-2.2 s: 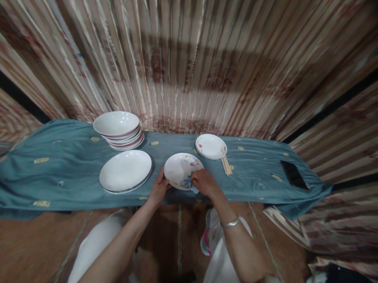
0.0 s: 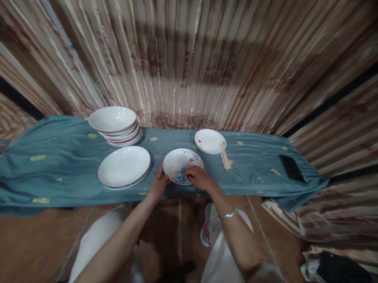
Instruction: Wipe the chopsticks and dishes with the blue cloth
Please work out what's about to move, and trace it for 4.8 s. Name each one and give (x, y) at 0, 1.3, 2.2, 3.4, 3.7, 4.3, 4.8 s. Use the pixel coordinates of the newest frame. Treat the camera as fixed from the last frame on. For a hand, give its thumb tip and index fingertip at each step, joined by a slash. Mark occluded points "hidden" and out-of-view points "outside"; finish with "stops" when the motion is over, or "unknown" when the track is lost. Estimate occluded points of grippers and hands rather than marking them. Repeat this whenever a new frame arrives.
blue cloth: (182, 174) (178, 159) (161, 166) (194, 183) (197, 178) (194, 158) (194, 154)
left hand: (172, 175)/(167, 161) (171, 175)/(166, 161) (162, 170)/(164, 166) (169, 173)/(166, 164) stops
right hand: (190, 177)/(182, 179) (181, 161)/(177, 154) (167, 171)/(160, 164) (200, 184)/(193, 187) (204, 176)/(197, 177) (198, 164)/(194, 156) (190, 161)/(188, 153)

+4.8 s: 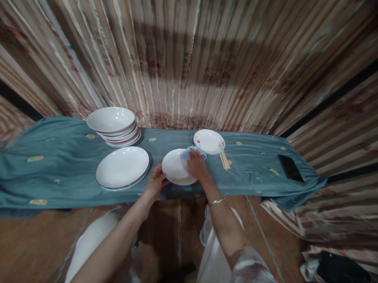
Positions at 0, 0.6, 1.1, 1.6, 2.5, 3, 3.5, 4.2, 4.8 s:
blue cloth: (193, 154) (181, 153) (172, 165) (177, 177) (196, 165) (188, 160) (175, 164) (184, 183) (212, 171)
right hand: (189, 161)/(187, 154) (176, 163)/(175, 152) (168, 171)/(163, 165) (176, 180)/(170, 183) (191, 169)/(191, 170) (184, 164)/(180, 160) (173, 171)/(167, 165) (184, 186)/(180, 184) (215, 161)/(212, 163)

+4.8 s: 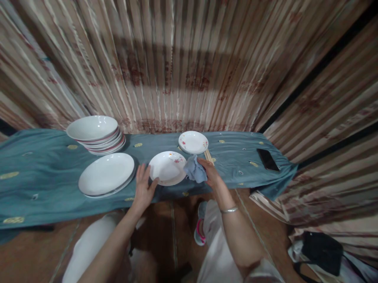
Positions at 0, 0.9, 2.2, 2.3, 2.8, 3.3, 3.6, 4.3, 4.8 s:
small white floral dish: (168, 168) (172, 162) (161, 167) (160, 167) (161, 168) (161, 169) (162, 169) (160, 167) (160, 164)
blue cloth: (194, 169) (199, 162) (169, 151) (172, 152) (178, 162) (174, 171) (164, 181) (151, 176) (145, 162)
left hand: (159, 179)/(154, 167) (169, 169)/(169, 168) (147, 164)/(154, 160) (146, 164)/(152, 160) (144, 167)/(148, 161) (147, 167)/(151, 162) (148, 166)/(152, 161) (141, 164)/(149, 163) (135, 161)/(147, 159)
right hand: (196, 160)/(194, 162) (205, 154)/(200, 154) (168, 158)/(171, 146) (171, 159)/(174, 147) (174, 170)/(180, 158) (171, 180)/(178, 168) (163, 193)/(168, 178) (155, 189)/(148, 176) (148, 173)/(144, 162)

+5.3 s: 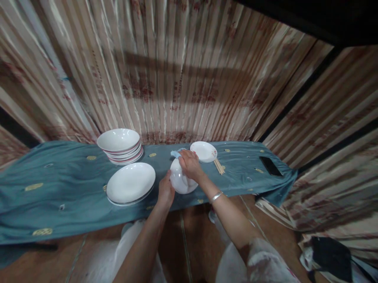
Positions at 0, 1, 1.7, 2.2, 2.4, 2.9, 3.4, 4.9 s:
blue cloth: (177, 154) hidden (202, 173) (199, 184) (196, 188) (180, 182) (172, 173) (188, 176)

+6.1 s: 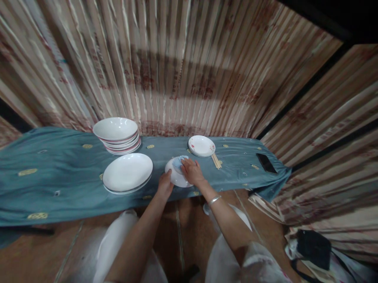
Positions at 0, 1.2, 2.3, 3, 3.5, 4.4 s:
blue cloth: (180, 164) (179, 177) (174, 160) (191, 164) (195, 174) (174, 173)
right hand: (182, 167)/(180, 161) (187, 184)/(181, 174) (178, 162)/(175, 157) (194, 167)/(192, 162) (193, 183)/(196, 173) (175, 183)/(172, 172)

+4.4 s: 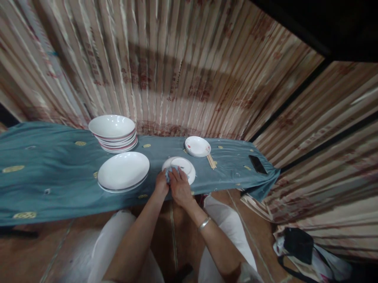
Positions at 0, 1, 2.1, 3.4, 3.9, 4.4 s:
blue cloth: (171, 172) (175, 156) (188, 177) (164, 164) (167, 157) (186, 160)
left hand: (168, 168)/(167, 169) (167, 168)/(168, 168) (168, 167)/(168, 169) (158, 168)/(166, 166) (166, 170)/(168, 168) (166, 169)/(167, 168)
right hand: (171, 182)/(168, 172) (180, 157)/(178, 157) (186, 186)/(191, 175) (163, 171)/(160, 169) (170, 158)/(169, 159) (189, 163)/(186, 159)

